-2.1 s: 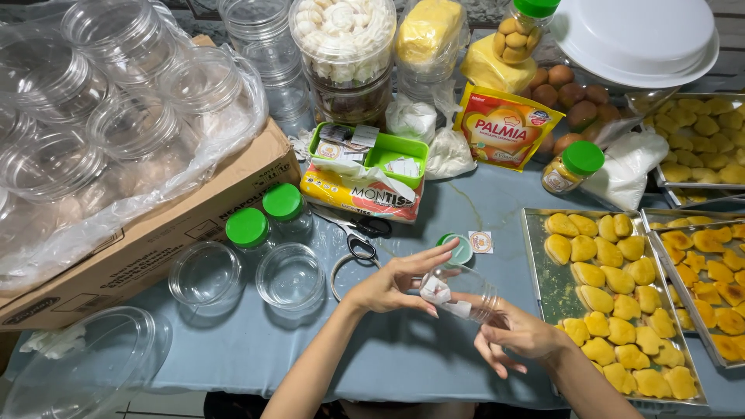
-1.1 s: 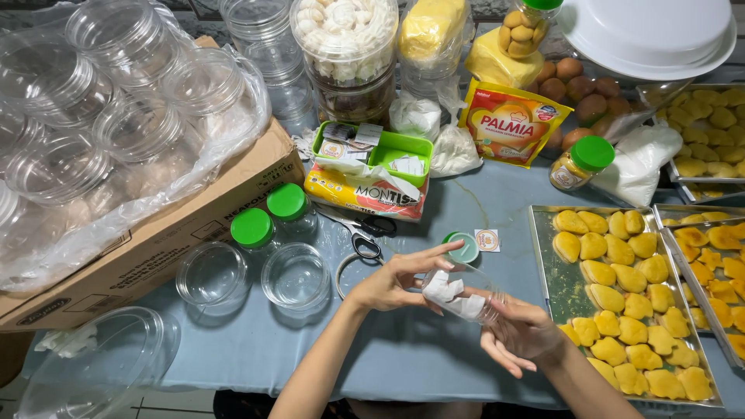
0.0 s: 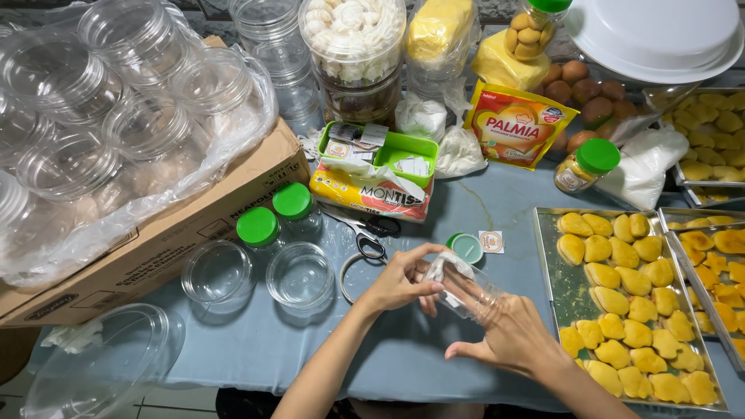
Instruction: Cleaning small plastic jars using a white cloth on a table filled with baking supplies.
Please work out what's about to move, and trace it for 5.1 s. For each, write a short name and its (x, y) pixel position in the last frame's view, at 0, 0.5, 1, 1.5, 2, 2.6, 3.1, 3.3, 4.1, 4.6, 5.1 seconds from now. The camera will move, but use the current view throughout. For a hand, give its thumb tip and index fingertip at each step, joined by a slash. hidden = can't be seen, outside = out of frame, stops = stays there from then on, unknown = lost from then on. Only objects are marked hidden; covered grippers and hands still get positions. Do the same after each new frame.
small clear plastic jar: (463, 287) (457, 288) (466, 292) (476, 293) (472, 287) (461, 272) (462, 278) (458, 265) (440, 254) (449, 278) (453, 276)
white wiping tissue: (443, 272) (442, 272) (447, 295) (456, 292) (451, 280) (467, 279) (468, 285) (467, 268) (519, 266) (472, 293) (474, 285)
left hand: (445, 289)/(451, 255) (444, 284)/(442, 283) (448, 322)/(465, 270) (445, 309)/(461, 269) (448, 307)/(459, 262) (450, 290)/(456, 248) (442, 272)/(461, 250) (436, 262)/(451, 239) (415, 251)/(435, 231) (431, 265)/(452, 254) (435, 265)/(452, 250)
right hand: (443, 353)/(443, 279) (444, 351)/(435, 281) (472, 310)/(452, 303) (476, 330)/(456, 307) (465, 320)/(440, 297) (470, 293)/(471, 284) (465, 302)/(464, 279) (459, 282)/(471, 268) (520, 270)/(517, 265) (481, 313)/(456, 295) (488, 291)/(472, 291)

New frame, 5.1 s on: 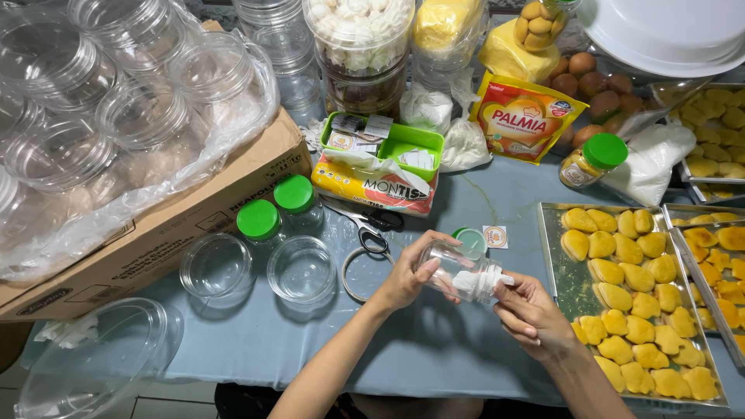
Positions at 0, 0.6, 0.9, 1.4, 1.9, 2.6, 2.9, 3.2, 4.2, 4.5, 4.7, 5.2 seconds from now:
small clear plastic jar: (459, 272) (449, 257) (447, 261) (458, 282) (462, 274) (434, 253) (434, 269) (444, 271) (427, 248) (436, 263) (444, 278) (470, 284)
white wiping tissue: (478, 282) (524, 280) (485, 261) (447, 278) (466, 279) (531, 280) (494, 275) (466, 276) (499, 280) (469, 266) (438, 275) (491, 291)
left hand: (441, 261)/(457, 246) (429, 254)/(442, 235) (432, 260)/(444, 236) (446, 282)/(457, 254) (443, 266)/(453, 246) (405, 236)/(428, 228) (405, 246)/(434, 241) (413, 245)/(444, 248) (403, 245)/(417, 224) (411, 252)/(429, 234) (439, 284)/(443, 252) (471, 308)/(461, 264)
right hand: (493, 288)/(476, 288) (530, 283)/(537, 267) (495, 281)/(498, 268) (482, 321)/(455, 290) (472, 294)/(466, 279) (503, 279)/(518, 274) (498, 291)/(506, 289) (483, 285)/(466, 288) (500, 284)/(486, 279) (470, 292)/(462, 282) (463, 332)/(421, 292) (485, 301)/(484, 295)

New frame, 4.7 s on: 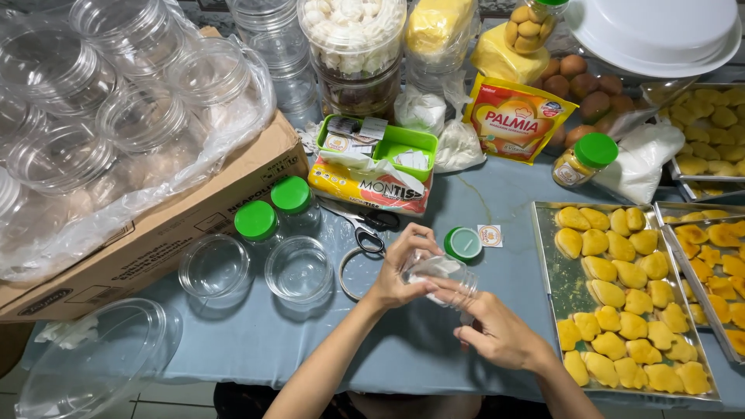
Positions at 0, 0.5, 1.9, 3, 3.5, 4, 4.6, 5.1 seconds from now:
small clear plastic jar: (441, 278) (466, 284) (452, 276) (455, 289) (458, 283) (460, 278) (449, 265) (458, 279)
white wiping tissue: (435, 276) (488, 291) (463, 290) (452, 298) (453, 285) (463, 286) (499, 280) (453, 288)
left hand: (436, 285)/(440, 253) (468, 308)/(457, 264) (440, 278)/(453, 248) (453, 280)/(466, 267) (447, 270)/(461, 258) (455, 287)/(456, 248) (454, 270)/(436, 255) (452, 274)/(442, 265)
right hand: (460, 332)/(418, 293) (483, 302)/(481, 295) (462, 321)/(475, 308) (443, 327)/(441, 298) (471, 315)/(445, 292) (458, 302)/(464, 299) (505, 292)/(499, 283) (466, 314)/(458, 289)

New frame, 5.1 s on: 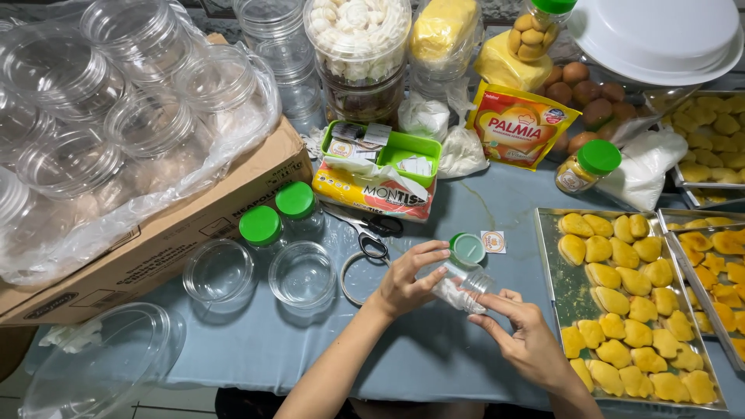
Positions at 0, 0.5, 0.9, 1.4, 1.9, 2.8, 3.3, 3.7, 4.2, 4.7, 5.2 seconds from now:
small clear plastic jar: (462, 285) (458, 272) (468, 288) (466, 290) (456, 295) (479, 281) (462, 243) (453, 243) (453, 247) (459, 253) (448, 244)
white wiping tissue: (458, 294) (486, 290) (480, 296) (476, 298) (449, 300) (467, 275) (467, 250) (438, 243) (434, 240) (439, 260) (449, 254)
left hand: (456, 281)/(447, 271) (456, 285)/(454, 259) (458, 304)/(453, 266) (460, 306)/(457, 271) (436, 303)/(456, 268) (466, 278)/(483, 265) (438, 248)/(444, 211) (450, 254)/(439, 222) (439, 253)/(431, 219) (441, 268)/(437, 228) (436, 258)/(418, 230)
right hand: (470, 320)/(462, 295) (483, 296)/(489, 291) (505, 311)/(488, 290) (495, 311)/(487, 294) (470, 311)/(460, 292) (476, 330)/(459, 290) (465, 271)/(467, 266) (477, 223)/(447, 223) (438, 278)/(434, 232) (449, 284)/(436, 269) (446, 267)/(459, 265)

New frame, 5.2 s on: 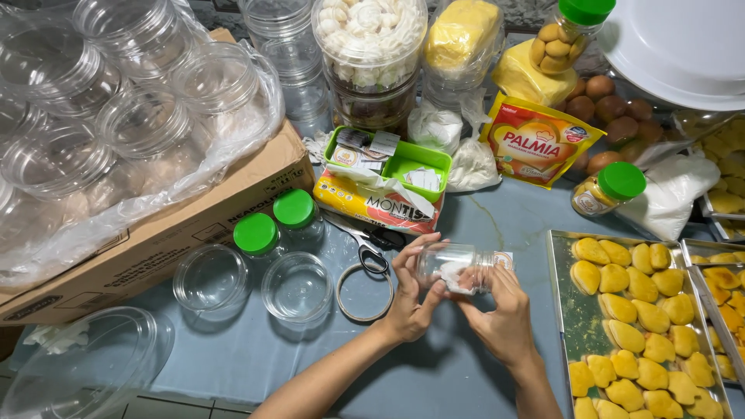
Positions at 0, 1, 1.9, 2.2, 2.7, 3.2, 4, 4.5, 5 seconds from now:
small clear plastic jar: (454, 269) (455, 274) (455, 280) (453, 289) (460, 280) (467, 284) (478, 283) (482, 287) (470, 285)
white wiping tissue: (454, 276) (451, 278) (436, 275) (439, 269) (454, 285) (466, 293) (475, 290) (466, 295) (468, 294)
left hand: (440, 282)/(423, 252) (446, 289)/(449, 252) (435, 292)/(431, 257) (431, 294)/(434, 258) (442, 297)/(440, 268) (449, 290)/(449, 252) (453, 296)/(454, 259) (463, 314)/(466, 274) (447, 296)/(453, 249)
right hand: (450, 290)/(464, 289) (457, 306)/(459, 287) (454, 319)/(446, 268) (436, 337)/(437, 277) (453, 308)/(451, 302) (461, 315)/(460, 295) (472, 302)/(496, 306) (482, 306)/(470, 289) (467, 313)/(486, 304)

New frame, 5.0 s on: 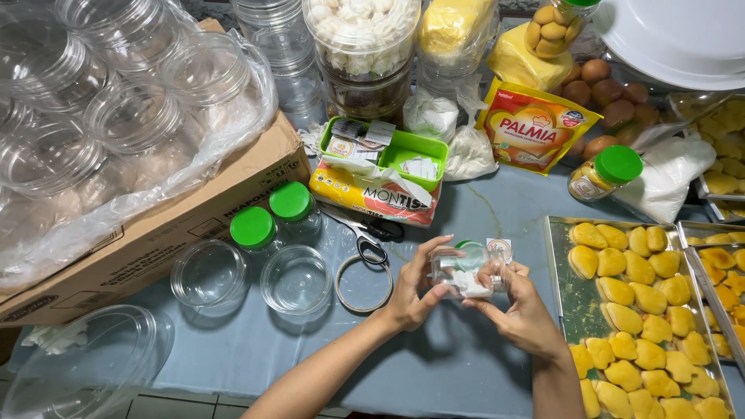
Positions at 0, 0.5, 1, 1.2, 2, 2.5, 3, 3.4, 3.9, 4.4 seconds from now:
white wiping tissue: (467, 283) (449, 277) (465, 275) (463, 277) (466, 285) (475, 282) (472, 281) (470, 283) stops
left hand: (446, 285)/(450, 238) (452, 294)/(443, 237) (448, 269)/(441, 230) (459, 288)/(452, 240) (466, 302)/(463, 252) (458, 284)/(456, 244) (456, 278)/(453, 240) (470, 298)/(470, 255) (470, 297)/(472, 257) (478, 308)/(470, 265)
right hand: (466, 302)/(484, 293) (479, 305)/(456, 266) (470, 292)/(474, 270) (472, 301)/(471, 274) (481, 294)/(470, 275) (466, 302)/(477, 285) (470, 298)/(474, 281) (482, 293)/(472, 273) stops

